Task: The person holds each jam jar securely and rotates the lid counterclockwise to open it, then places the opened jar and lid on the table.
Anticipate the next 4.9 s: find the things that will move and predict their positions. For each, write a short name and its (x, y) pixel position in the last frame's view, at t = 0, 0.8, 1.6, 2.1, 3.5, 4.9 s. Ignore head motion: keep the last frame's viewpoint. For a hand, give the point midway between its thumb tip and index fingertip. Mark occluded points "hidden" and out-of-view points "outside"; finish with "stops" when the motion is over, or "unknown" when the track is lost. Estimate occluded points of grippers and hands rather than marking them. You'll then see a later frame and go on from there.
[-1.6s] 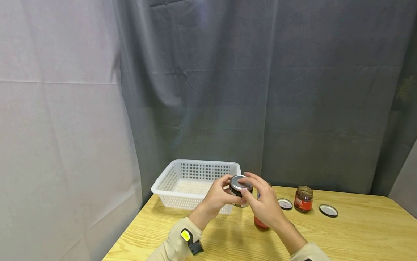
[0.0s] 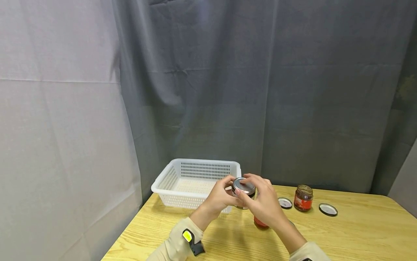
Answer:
dark jam jar with white label: (242, 197) (242, 196) (241, 194) (240, 193) (238, 190) (233, 185)
silver lid with jam-stained underside: (244, 186) (243, 184) (245, 181) (247, 179) (253, 177) (254, 180)
left hand: (250, 191) (249, 191) (249, 190) (248, 188) (245, 187) (241, 183)
right hand: (243, 185) (243, 186) (246, 181) (250, 177) (255, 174) (260, 180)

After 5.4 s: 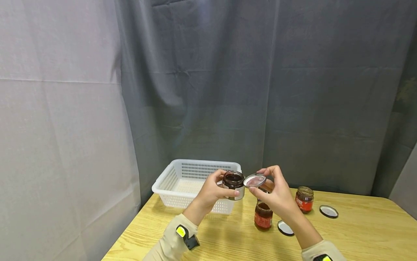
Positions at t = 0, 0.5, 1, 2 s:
right hand: (261, 181) (261, 180) (261, 180) (269, 186)

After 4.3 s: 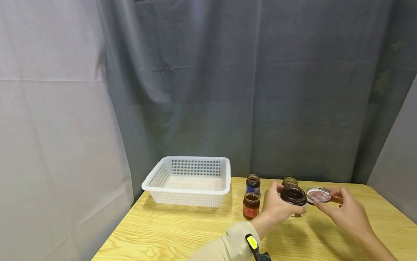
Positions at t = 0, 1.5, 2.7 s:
dark jam jar with white label: (293, 201) (297, 214) (298, 213)
silver lid with jam-stained underside: (319, 195) (323, 218) (320, 219)
left hand: (300, 198) (302, 210) (301, 206)
right hand: (324, 197) (325, 218) (321, 216)

